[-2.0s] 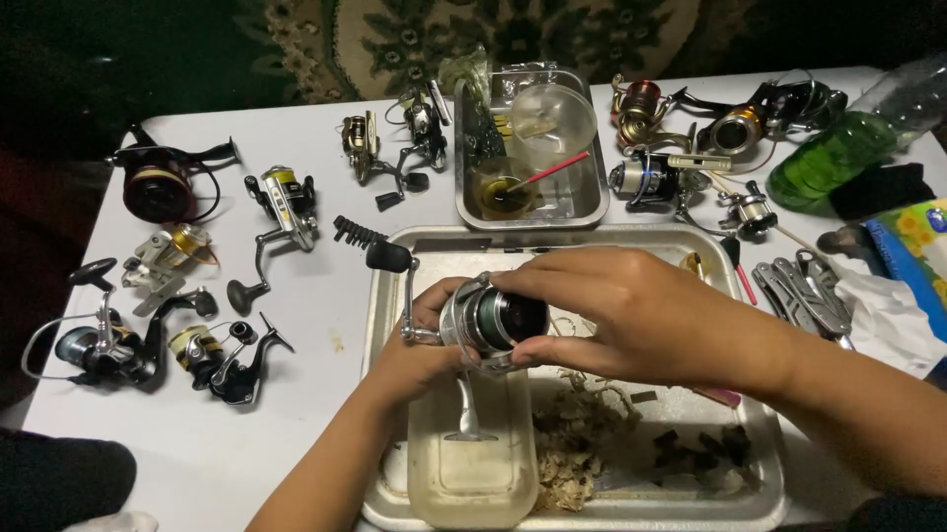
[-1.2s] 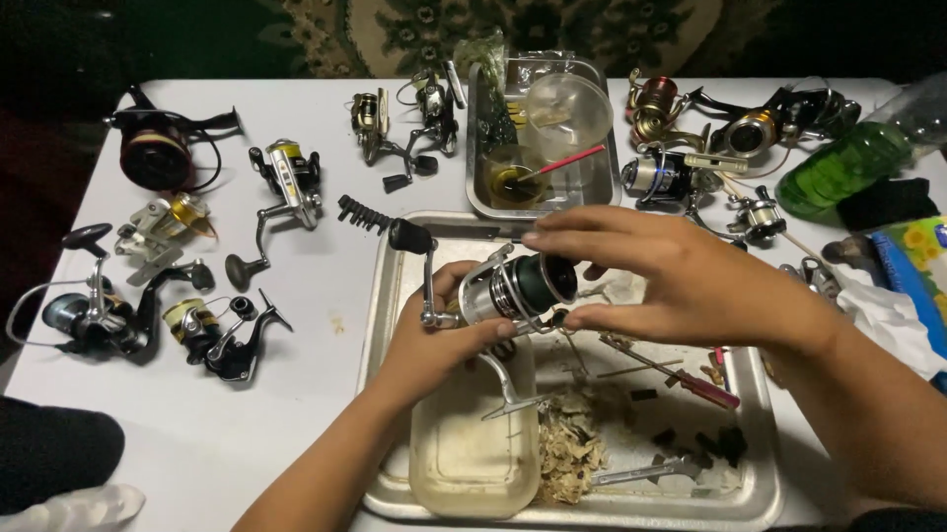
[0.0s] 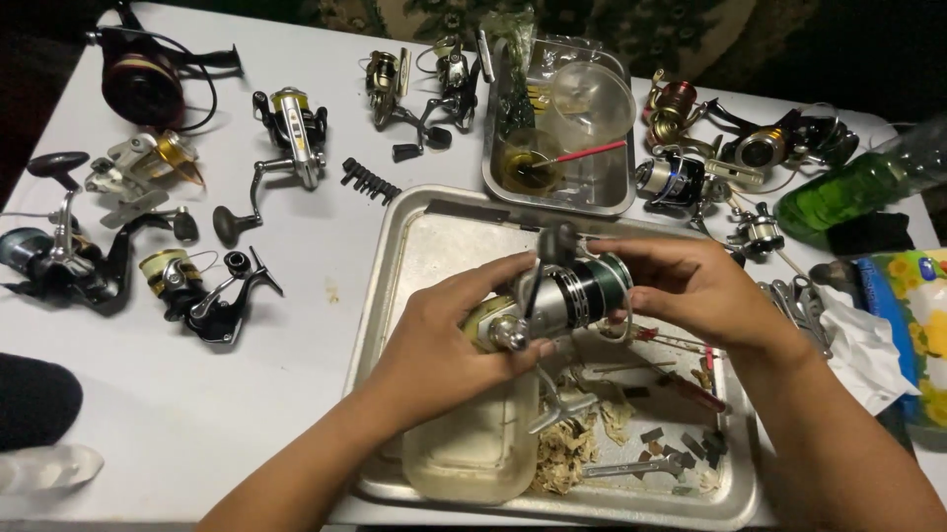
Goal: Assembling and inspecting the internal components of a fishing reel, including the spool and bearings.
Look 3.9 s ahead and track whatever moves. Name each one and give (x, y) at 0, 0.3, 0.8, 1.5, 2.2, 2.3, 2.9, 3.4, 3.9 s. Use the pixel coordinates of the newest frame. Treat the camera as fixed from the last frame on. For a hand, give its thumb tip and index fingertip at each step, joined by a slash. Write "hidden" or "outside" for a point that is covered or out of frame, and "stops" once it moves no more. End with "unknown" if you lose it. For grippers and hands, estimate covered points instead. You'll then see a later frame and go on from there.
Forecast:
silver and yellow spinning reel body: (525, 313) (540, 327) (587, 310) (635, 332) (581, 299) (573, 299) (550, 301) (543, 307) (530, 307)
black spool with green line: (595, 288) (594, 300) (614, 313) (653, 347) (664, 332) (659, 329) (640, 328) (627, 322) (617, 320)
left hand: (547, 359)/(537, 257) (526, 368)/(543, 274) (553, 361)/(556, 295) (612, 381)/(626, 320) (608, 358)/(649, 268) (603, 354)/(635, 268) (567, 346)/(585, 266) (563, 357)/(571, 273) (557, 367)/(556, 260)
right hand: (625, 305)/(596, 251) (614, 304)/(580, 277) (632, 301)/(609, 305) (631, 360)/(597, 343) (672, 364)/(644, 303) (669, 365)/(656, 300) (643, 374)/(661, 298) (642, 359)/(641, 288) (625, 357)/(650, 295)

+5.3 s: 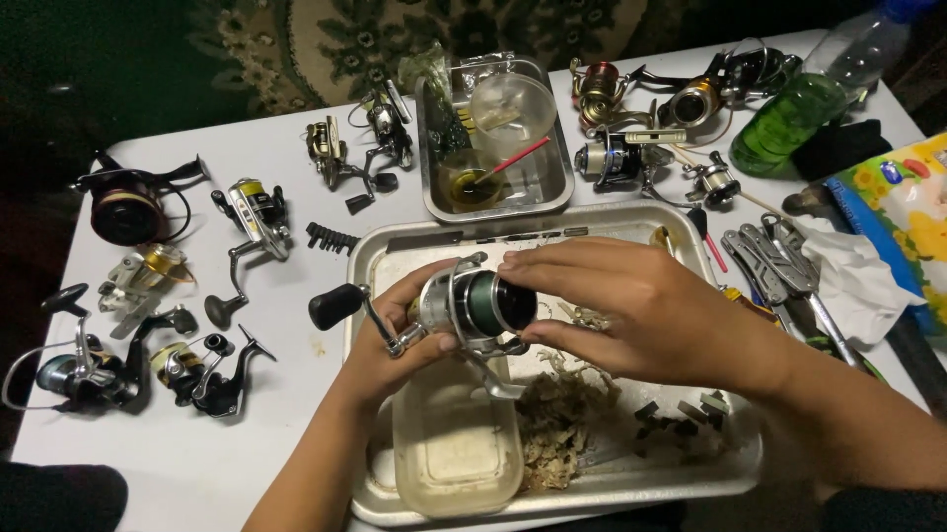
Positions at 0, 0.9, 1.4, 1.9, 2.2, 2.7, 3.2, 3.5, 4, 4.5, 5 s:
silver and yellow spinning reel body: (438, 306) (455, 307) (465, 313) (471, 319) (475, 316) (531, 288) (588, 273) (581, 266) (559, 269) (554, 272) (559, 281)
black spool with green line: (496, 303) (518, 293) (525, 298) (534, 301) (542, 301) (562, 296) hidden hidden hidden hidden hidden
left hand: (455, 340)/(459, 266) (472, 336)/(463, 264) (482, 340)/(463, 258) (482, 352)/(459, 264) (487, 355)/(461, 260) (506, 323)/(505, 265) (553, 297)/(566, 247) (547, 293)/(561, 247) (536, 296)/(544, 250) (536, 298)/(545, 257) (543, 312)/(555, 258)
right hand: (529, 341)/(504, 277) (561, 325)/(533, 267) (571, 329)/(553, 271) (578, 332)/(557, 277) (583, 324)/(568, 283) (580, 337)/(572, 269) (560, 333)/(564, 307) (551, 328)/(553, 300) (578, 308)/(547, 291) (560, 296)/(535, 291) (556, 303)/(540, 300)

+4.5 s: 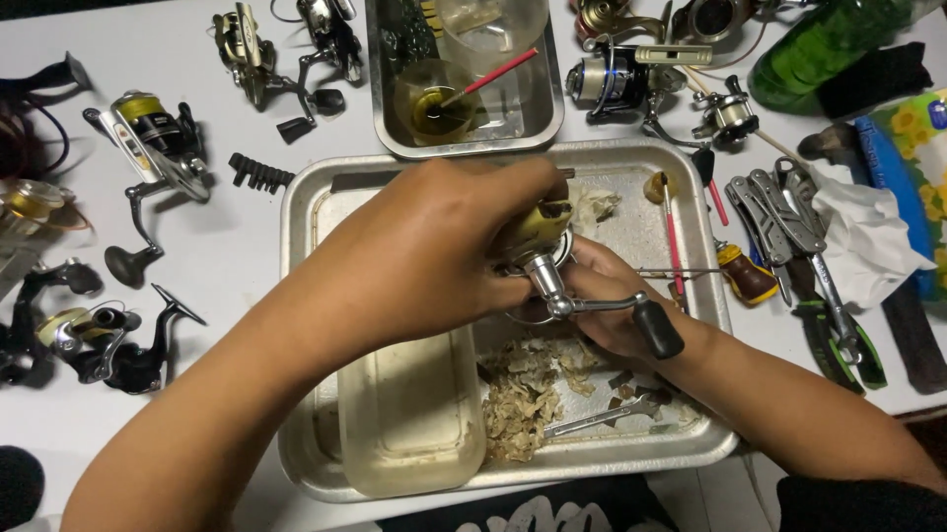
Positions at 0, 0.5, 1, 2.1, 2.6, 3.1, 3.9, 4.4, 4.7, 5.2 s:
silver and yellow spinning reel body: (536, 238) (540, 246) (514, 229) (321, 249) (360, 275) (394, 288) (409, 297) (394, 282) (370, 271) (348, 265)
brown round spool support disc: hidden hidden hidden (407, 257) (442, 272) (476, 291) (507, 290) (514, 269) (525, 251) (530, 243)
left hand: (511, 279)/(526, 231) (519, 297)/(539, 231) (509, 285)/(528, 200) (348, 275)/(301, 227) (388, 307)/(350, 253) (421, 320)/(380, 270) (438, 332)/(419, 265) (424, 311)/(402, 259) (398, 296)/(382, 242) (350, 270)/(356, 232)
right hand: (540, 263)/(510, 251) (534, 265)/(515, 259) (544, 274)/(511, 258) (525, 279)/(530, 217) (519, 281)/(530, 190) (457, 316)/(455, 274) (480, 308)/(487, 299) (496, 293)/(491, 281) (499, 281)/(498, 263) (517, 265)/(511, 239)

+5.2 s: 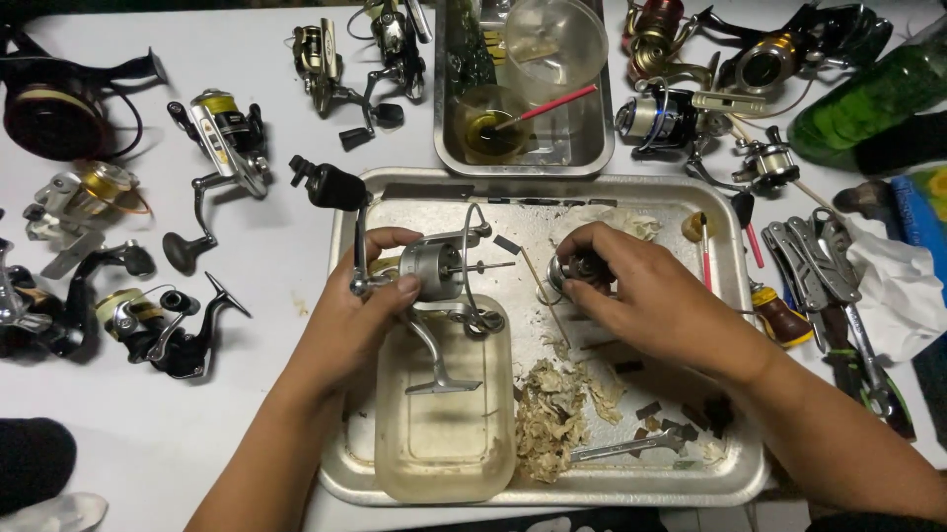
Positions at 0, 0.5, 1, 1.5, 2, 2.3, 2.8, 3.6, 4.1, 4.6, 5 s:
silver and yellow spinning reel body: (410, 272) (408, 277) (409, 275) (410, 277) (402, 261) (403, 211) (371, 193) (373, 209) (379, 215) (379, 206) (379, 206)
brown round spool support disc: (582, 267) (582, 266) (591, 273) (616, 254) (625, 239) (627, 237) (619, 243) (616, 242) (610, 241) (558, 206) (549, 224)
left hand: (416, 277)/(418, 241) (419, 285)/(416, 246) (419, 287)/(412, 247) (422, 287)/(412, 249) (423, 276)/(405, 231) (434, 224)/(407, 190) (390, 197)/(365, 166) (394, 219)/(359, 195) (400, 226)/(349, 173) (549, 234)/(540, 211) (526, 232)/(537, 210)
right hand: (568, 287)/(562, 261) (567, 296)/(564, 243) (588, 303)/(601, 267) (636, 253)/(639, 251) (642, 236)/(656, 241) (643, 240)/(655, 242) (635, 246)/(638, 242) (630, 253)/(635, 247) (622, 248)/(626, 244) (575, 207)/(585, 215) (536, 247)/(551, 229)

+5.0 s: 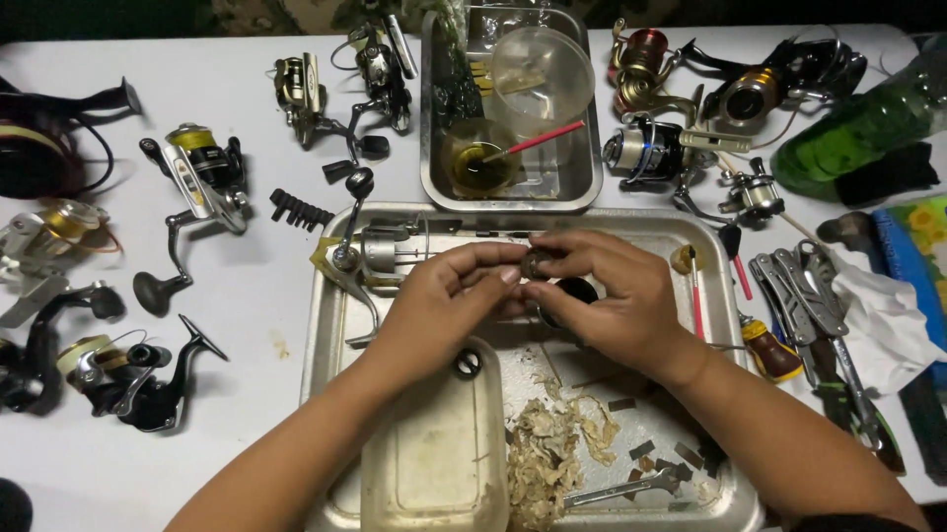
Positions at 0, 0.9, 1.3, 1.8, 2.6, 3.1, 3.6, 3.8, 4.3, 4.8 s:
brown round spool support disc: (536, 265) (516, 286) (517, 278) (510, 272) (458, 246) (480, 276) (491, 294) (490, 305) (491, 313) (479, 294)
small dark ring: hidden (524, 268) (552, 266) (600, 282) (519, 268) (515, 273) (510, 280) (508, 283) (508, 283) hidden
small silver bearing: hidden hidden hidden hidden hidden hidden hidden hidden (509, 311) (521, 289)
left hand: (512, 274)/(524, 249) (512, 279)/(521, 266) (500, 274)/(515, 262) (492, 273)/(507, 255) (457, 246)/(464, 226) (466, 280)/(478, 242) (482, 294)/(493, 267) (487, 306)/(496, 283) (491, 311)/(495, 291) (481, 297)/(489, 277)
right hand: (523, 287)/(538, 270) (525, 284)/(521, 277) (557, 264)/(556, 253) (600, 289)/(598, 277) (522, 268)/(522, 263) (501, 258)/(486, 248) (506, 299)/(504, 293) (505, 313)/(503, 307) (513, 317)/(511, 307) (527, 304)/(524, 278)

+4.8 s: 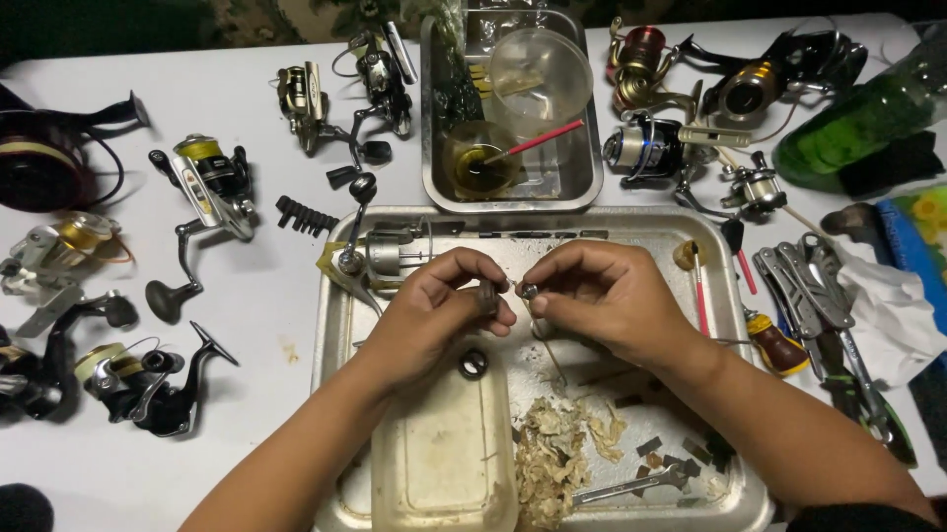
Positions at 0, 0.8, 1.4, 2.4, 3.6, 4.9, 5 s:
brown round spool support disc: (487, 297) (461, 308) (455, 306) (455, 311) (457, 308) (449, 297) (448, 296)
small silver bearing: (528, 291) (527, 292) (527, 301) (532, 301) (531, 300) (497, 309) (494, 308)
left hand: (489, 300)/(496, 280) (519, 303)/(516, 284) (518, 308)/(512, 295) (513, 301)/(515, 291) (508, 302)/(510, 309) (460, 273)/(487, 233) (457, 272)/(485, 232)
right hand: (534, 305)/(531, 280) (526, 296)/(526, 276) (532, 317)/(527, 300) (545, 301)/(540, 287) (547, 301)/(538, 290) (504, 317)/(492, 308) (501, 314)/(489, 301)

